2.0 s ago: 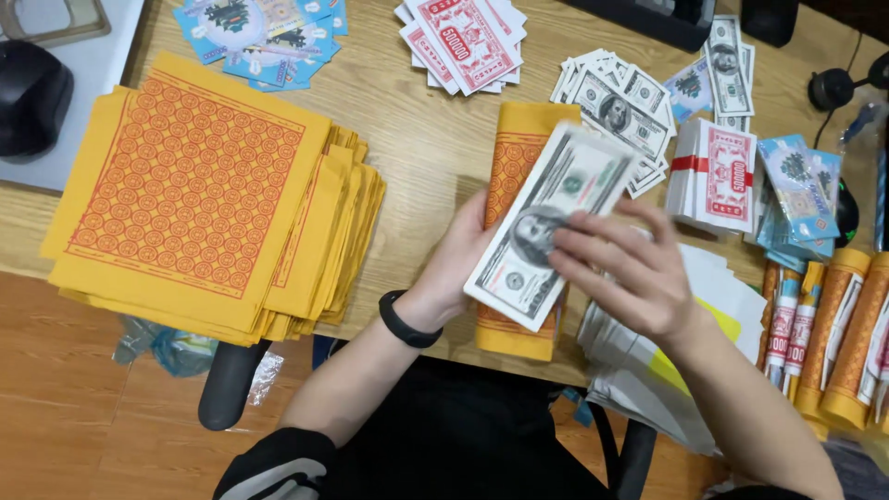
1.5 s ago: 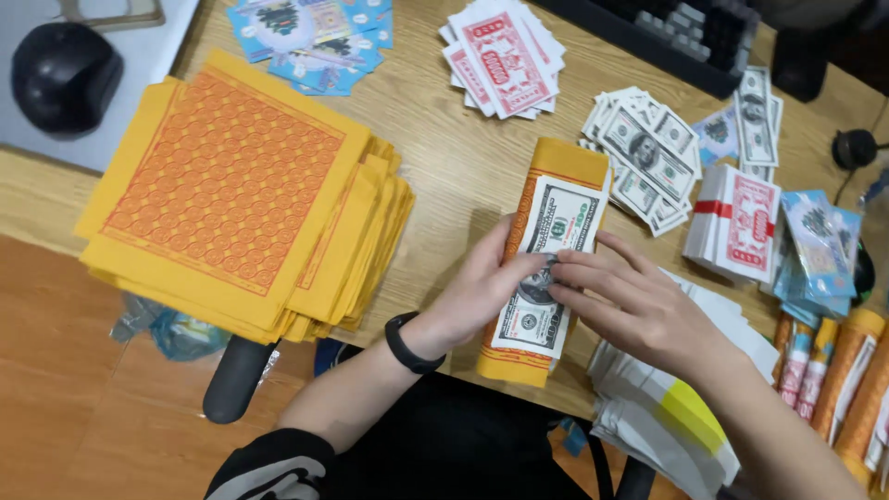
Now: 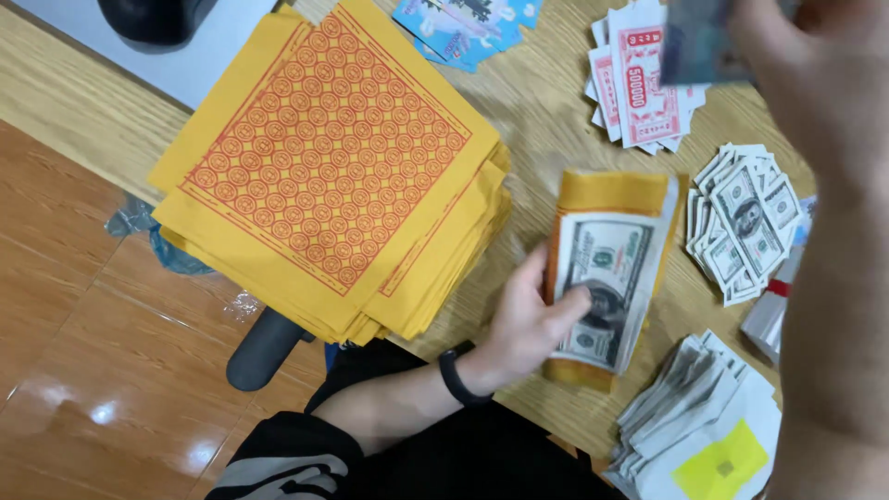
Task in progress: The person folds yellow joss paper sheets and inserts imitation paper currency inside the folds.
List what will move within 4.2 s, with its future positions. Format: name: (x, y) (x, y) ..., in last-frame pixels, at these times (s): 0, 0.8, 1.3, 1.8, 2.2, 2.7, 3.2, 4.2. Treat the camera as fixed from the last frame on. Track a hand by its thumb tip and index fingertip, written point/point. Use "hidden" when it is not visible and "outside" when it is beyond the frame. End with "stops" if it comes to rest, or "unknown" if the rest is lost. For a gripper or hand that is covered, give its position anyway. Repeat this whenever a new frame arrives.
folded yellow joss paper: (606, 278) (582, 286) (602, 291) (610, 305) (616, 275) (701, 353) (739, 383) (765, 426)
imitation hundred-dollar bill: (603, 292) (567, 297) (588, 302) (601, 310) (617, 283) (702, 358) (737, 391) (750, 443)
red and white imitation banknote: (650, 83) (650, 83) (636, 76) (658, 63) (831, 184) (754, 382) (750, 389) (715, 422)
left hand: (583, 295)/(588, 251) (570, 290)/(574, 253) (585, 293)/(597, 251) (594, 304)/(601, 258) (607, 279)/(599, 239) (689, 353)/(692, 310) (748, 392)/(731, 330) (761, 479)/(765, 419)

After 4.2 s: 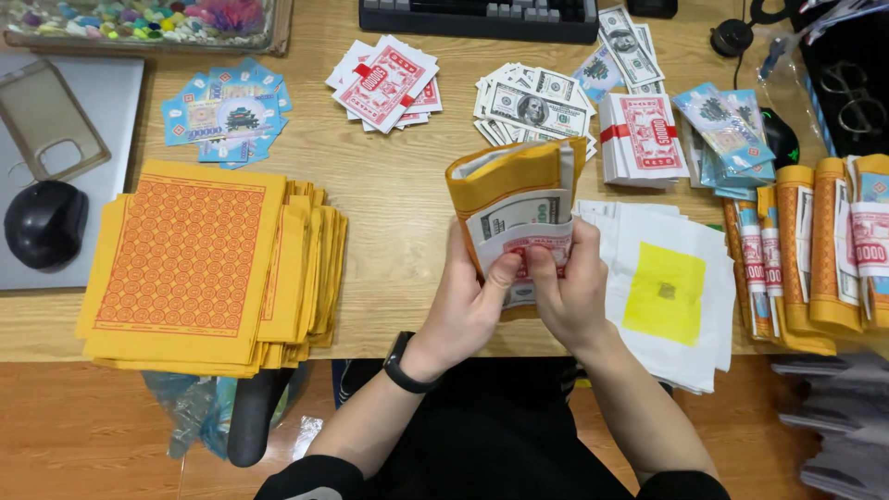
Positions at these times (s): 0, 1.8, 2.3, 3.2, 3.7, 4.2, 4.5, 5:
folded yellow joss paper: (518, 225) (511, 268) (513, 271) (568, 316) (543, 320) (523, 260) (491, 202) (478, 224)
imitation hundred-dollar bill: (521, 243) (515, 279) (517, 280) (563, 330) (534, 335) (521, 274) (527, 260) (538, 235)
red and white imitation banknote: (531, 253) (533, 277) (529, 280) (561, 341) (539, 347) (518, 301) (524, 285) (533, 258)
left hand: (510, 256)/(493, 218) (508, 262)/(510, 243) (509, 263)/(513, 243) (548, 336)/(556, 308) (525, 318)/(540, 302) (517, 279)/(500, 253) (537, 261)/(513, 244) (431, 284)/(475, 235)

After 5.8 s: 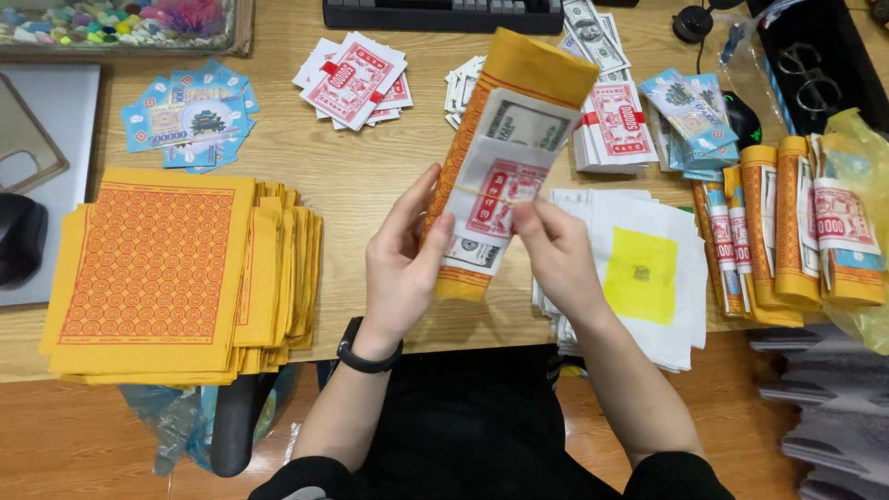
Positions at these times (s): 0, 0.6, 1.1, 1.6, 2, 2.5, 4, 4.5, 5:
folded yellow joss paper: (506, 164) (497, 172) (474, 219) (547, 221) (866, 182) (854, 186) hidden (792, 184) (792, 184)
imitation hundred-dollar bill: (500, 181) (498, 188) (479, 228) (524, 238) hidden hidden hidden hidden hidden
blue imitation banknote: hidden hidden hidden hidden hidden (858, 170) hidden (801, 176) (801, 176)
red and white imitation banknote: (500, 193) (495, 197) (486, 235) (548, 248) (861, 170) (855, 189) hidden (799, 179) (799, 179)
yellow joss paper sheet with red pattern: (150, 264) (150, 264) (150, 264) hidden hidden hidden (115, 207) (438, 247) (449, 249)
left hand: (452, 219)/(437, 167) (446, 221)/(432, 169) (456, 217)/(458, 225) (498, 236)/(509, 230) (476, 237)/(487, 222) (472, 241)/(481, 226) (105, 255)/(108, 236) (397, 249)/(396, 233) (407, 263)/(402, 233)
right hand: (515, 204)/(501, 222) (506, 212)/(497, 222) (508, 237)/(499, 239) (557, 302)/(521, 253) (834, 208)/(857, 149) (823, 202)/(884, 187) (411, 253)/(397, 235) (655, 215)/(649, 202) (603, 258)/(577, 232)

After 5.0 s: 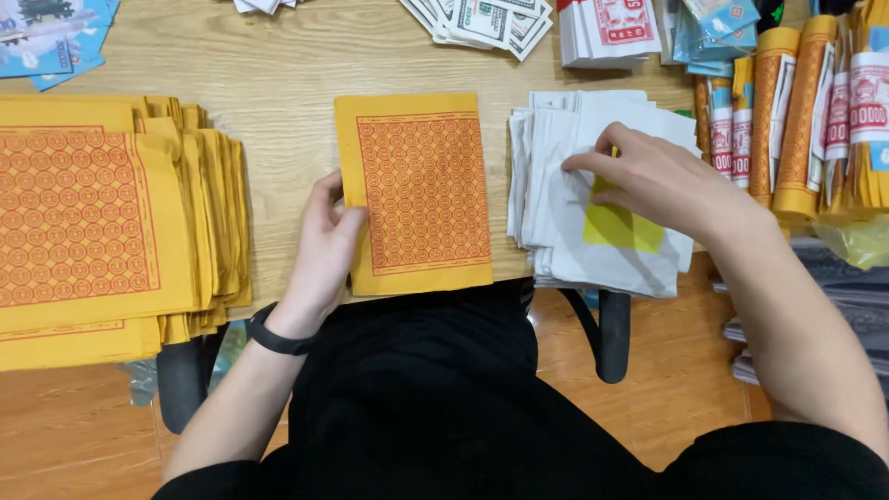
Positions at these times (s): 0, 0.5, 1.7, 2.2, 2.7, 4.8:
yellow joss paper sheet with red pattern: (417, 192) (415, 195) (386, 211) (365, 190) (464, 204) (339, 150)
white joss paper with yellow square: (625, 201) (620, 200) (426, 183) (423, 198) (505, 227) hidden
left hand: (366, 213)/(356, 174) (367, 202)/(366, 171) (325, 178)/(359, 171) (370, 212)/(375, 165) (350, 261)/(370, 221) (348, 143)/(355, 127)
right hand: (599, 197)/(570, 166) (629, 191)/(649, 186) (455, 177)/(475, 155) (457, 206)/(493, 107) (575, 208)/(556, 179) outside

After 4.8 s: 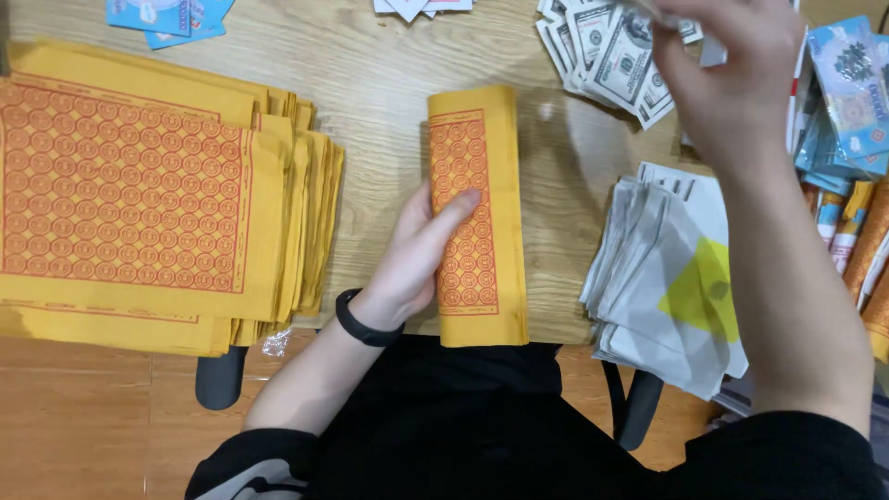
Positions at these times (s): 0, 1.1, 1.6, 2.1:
yellow joss paper sheet with red pattern: (476, 215) (458, 226) (471, 254) (427, 230)
imitation hundred-dollar bill: (660, 11) (467, 243) (485, 264) (437, 243)
left hand: (476, 198)/(479, 176) (446, 219)/(454, 189) (468, 231)/(476, 209) (409, 218)/(410, 179)
right hand: (637, 50)/(618, 46) (387, 56)/(358, 70) unknown

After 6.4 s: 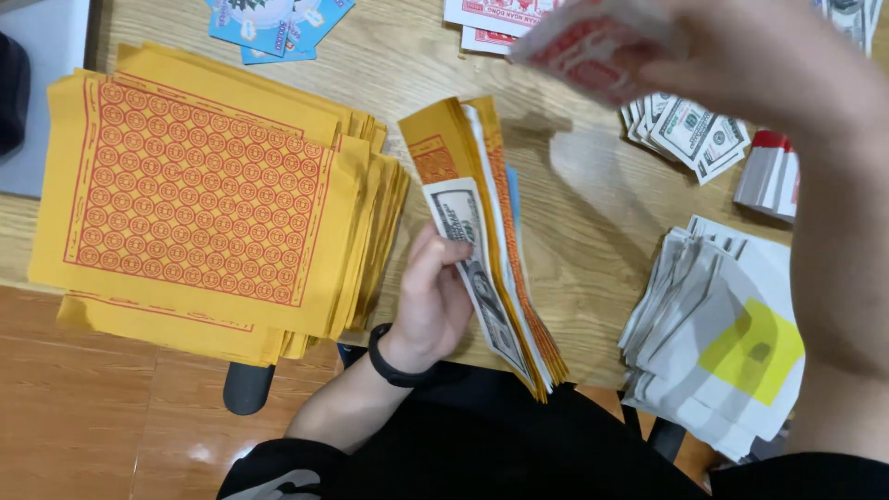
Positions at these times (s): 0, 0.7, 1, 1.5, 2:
yellow joss paper sheet with red pattern: (483, 243) (517, 219) (524, 240) (538, 215) (647, 284)
imitation hundred-dollar bill: (475, 271) (533, 245) (537, 264) (547, 261) (630, 330)
red and white imitation banknote: (597, 49) (578, 252) (589, 244) (627, 230) (647, 330)
left hand: (465, 249)/(477, 223) (506, 233)/(495, 201) (510, 240)/(498, 206) (542, 259)/(509, 213) (646, 333)/(641, 277)
right hand: (630, 98)/(615, 86) (564, 284)/(529, 254) (593, 290)/(558, 244) (640, 366)/(628, 293) (641, 311)/(668, 281)

